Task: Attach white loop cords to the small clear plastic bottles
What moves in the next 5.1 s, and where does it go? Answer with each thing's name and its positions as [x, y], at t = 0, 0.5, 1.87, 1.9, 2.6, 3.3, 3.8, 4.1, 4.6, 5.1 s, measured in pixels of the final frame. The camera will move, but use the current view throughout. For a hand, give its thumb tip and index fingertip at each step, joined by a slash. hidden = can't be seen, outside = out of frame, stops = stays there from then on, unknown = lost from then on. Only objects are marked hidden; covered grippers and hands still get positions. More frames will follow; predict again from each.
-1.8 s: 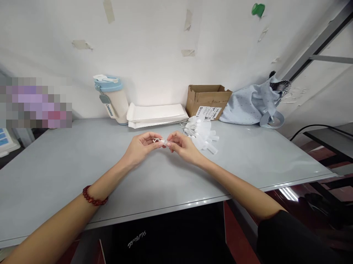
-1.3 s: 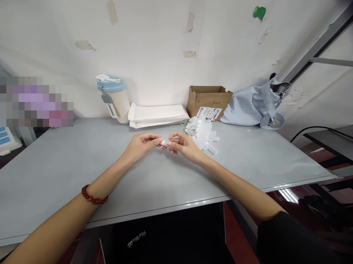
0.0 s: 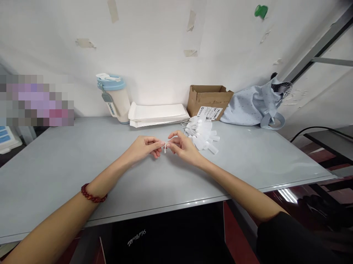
small clear plastic bottle with white loop cord: [164, 144] [164, 144] [164, 142] [165, 143] [164, 140] [165, 141] [166, 141] [167, 142] [171, 147] [168, 143]
left hand: [166, 143]/[163, 150] [167, 142]/[162, 154] [167, 141]/[162, 148] [167, 142]/[162, 150] [162, 138]/[156, 148] [165, 139]/[162, 150] [165, 139]/[162, 150] [165, 143]/[161, 152] [168, 150]/[165, 153] [171, 143]/[162, 157]
right hand: [167, 144]/[169, 139] [167, 147]/[167, 141] [168, 144]/[163, 141] [168, 145]/[163, 142] [169, 143]/[166, 141] [170, 139]/[169, 144] [169, 140]/[167, 141] [170, 138]/[174, 145] [171, 142]/[177, 150] [169, 141]/[168, 149]

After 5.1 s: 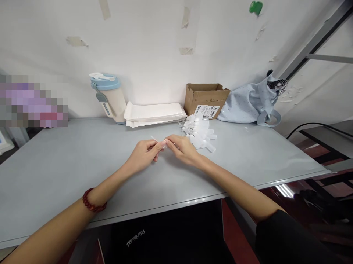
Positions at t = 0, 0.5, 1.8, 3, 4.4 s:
left hand: [167, 143]/[158, 157] [162, 135]/[161, 149] [159, 138]/[159, 142] [160, 142]/[159, 148] [161, 143]/[159, 150]
right hand: [166, 141]/[165, 148] [164, 144]/[160, 141] [164, 142]/[161, 142] [164, 144]/[162, 147] [164, 145]/[167, 154]

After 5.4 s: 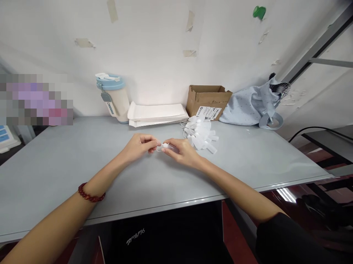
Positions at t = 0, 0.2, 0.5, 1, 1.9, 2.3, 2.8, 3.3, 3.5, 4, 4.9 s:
small clear plastic bottle with white loop cord: [166, 146] [159, 140] [147, 135] stops
small clear plastic bottle with white loop cord: hidden hidden hidden hidden [199, 120] [200, 119] [164, 137] [159, 141] [158, 138] [164, 146] [166, 145]
left hand: [161, 143]/[159, 149] [149, 133]/[147, 138] [138, 132]/[136, 135] [131, 135]/[132, 138] [132, 134]/[134, 137] [135, 132]/[136, 136] [169, 142]/[168, 135] [162, 137]/[160, 143] [160, 132]/[161, 143] [161, 135]/[160, 139] [162, 139]/[160, 145]
right hand: [162, 150]/[163, 149] [164, 147]/[165, 144] [177, 135]/[176, 134] [205, 123]/[197, 119] [199, 122]/[194, 122] [199, 116]/[192, 118] [170, 138]/[167, 142] [166, 145]/[162, 146] [165, 145]/[161, 145] [162, 151]/[160, 143] [164, 147]/[160, 143]

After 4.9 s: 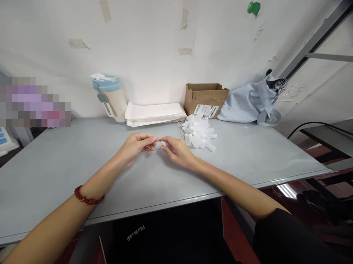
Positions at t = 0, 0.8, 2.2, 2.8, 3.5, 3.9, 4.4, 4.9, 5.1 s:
left hand: [159, 138]/[157, 144] [159, 140]/[156, 147] [161, 145]/[161, 150] [154, 134]/[151, 139] [156, 140]/[151, 146] [158, 141]/[153, 148] [150, 129]/[151, 139] [158, 139]/[152, 148] [154, 140]/[149, 148]
right hand: [162, 147]/[158, 142] [162, 147]/[158, 142] [164, 150]/[159, 142] [165, 142]/[163, 135] [167, 143]/[164, 140] [166, 144]/[164, 143] [165, 142]/[162, 140] stops

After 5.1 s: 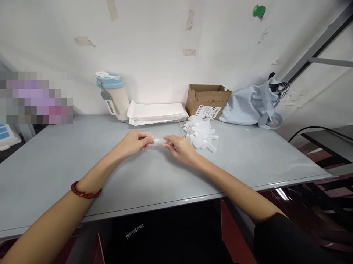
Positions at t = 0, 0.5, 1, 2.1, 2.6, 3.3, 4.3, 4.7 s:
small clear plastic bottle with white loop cord: [161, 141] [137, 126] [137, 127] [142, 126] stops
small clear plastic bottle with white loop cord: hidden hidden hidden hidden hidden [186, 132] [180, 134] [180, 128]
left hand: [156, 139]/[150, 147] [130, 127]/[129, 132] [131, 126]/[129, 130] [137, 124]/[139, 125] [145, 134]/[144, 129] [148, 132]/[150, 129] [155, 137]/[158, 134] [155, 138]/[158, 134]
right hand: [164, 145]/[162, 139] [167, 140]/[166, 134] [168, 140]/[166, 136] [167, 141]/[166, 138] [183, 131]/[181, 128] [184, 140]/[185, 138] [180, 134]/[180, 137] [182, 124]/[181, 135]

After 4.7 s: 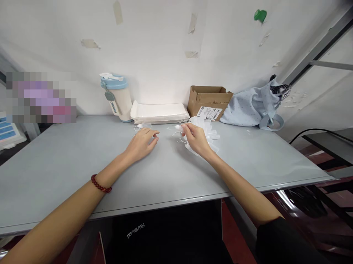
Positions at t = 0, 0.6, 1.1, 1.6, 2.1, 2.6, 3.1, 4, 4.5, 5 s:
small clear plastic bottle with white loop cord: [181, 128] [177, 132] [173, 137] [172, 138] stops
left hand: [157, 138]/[160, 135] [160, 131]/[162, 137] [164, 140]/[165, 139] [163, 137]/[162, 137] [163, 138]/[162, 139] stops
right hand: [184, 125]/[183, 135] [179, 127]/[180, 140] [175, 131]/[178, 144] [174, 132]/[178, 145] [173, 134]/[176, 145] stops

